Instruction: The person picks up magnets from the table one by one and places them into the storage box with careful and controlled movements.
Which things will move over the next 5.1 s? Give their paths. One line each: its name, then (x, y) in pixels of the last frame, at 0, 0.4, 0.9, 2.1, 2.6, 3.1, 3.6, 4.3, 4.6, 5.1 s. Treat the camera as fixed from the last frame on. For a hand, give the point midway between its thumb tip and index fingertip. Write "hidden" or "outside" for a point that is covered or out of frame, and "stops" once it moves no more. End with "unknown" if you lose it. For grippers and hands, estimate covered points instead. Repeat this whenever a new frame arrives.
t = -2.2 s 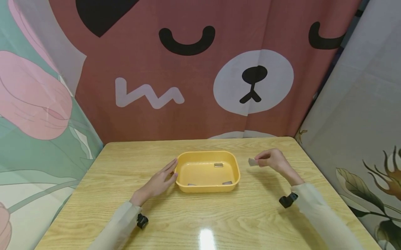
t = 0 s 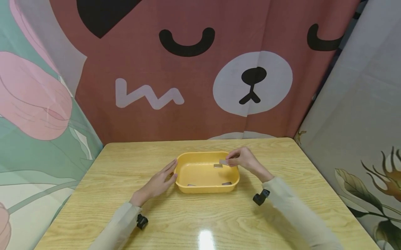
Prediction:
small rectangular silver magnet: (224, 162) (218, 163) (211, 166) (202, 166) (200, 164) (196, 165) (195, 166) (192, 167) stops
right hand: (228, 161) (223, 162) (215, 165) (205, 163) (203, 161) (199, 162) (197, 164) (196, 165) stops

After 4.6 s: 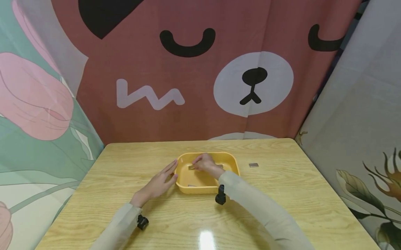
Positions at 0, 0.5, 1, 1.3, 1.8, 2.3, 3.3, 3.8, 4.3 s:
right hand: (195, 166) (194, 166) (194, 166) (194, 167) (197, 168) (198, 169) (205, 167) (209, 168) (213, 168)

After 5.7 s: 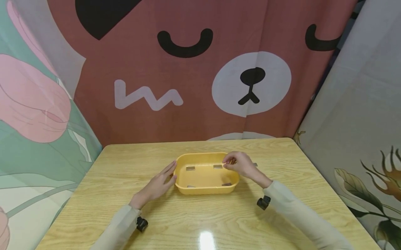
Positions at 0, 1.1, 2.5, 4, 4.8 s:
right hand: (225, 165) (237, 164) (249, 161) (255, 166) (256, 168)

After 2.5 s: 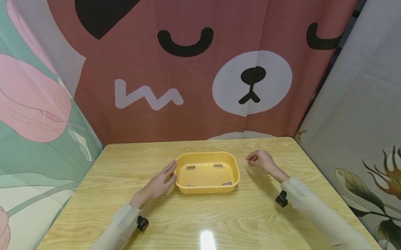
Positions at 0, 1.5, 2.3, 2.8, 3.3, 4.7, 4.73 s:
right hand: (249, 161) (255, 166) (257, 167) stops

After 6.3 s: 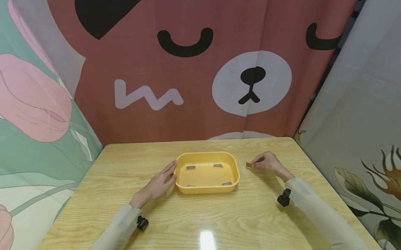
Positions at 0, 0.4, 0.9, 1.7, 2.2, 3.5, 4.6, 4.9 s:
small rectangular silver magnet: (249, 165) (248, 161) (246, 159) (238, 159) (232, 161) (218, 166) (210, 173) (209, 174)
right hand: (254, 165) (253, 161) (250, 158) (243, 159) (236, 160) (222, 165) (214, 172) (212, 173)

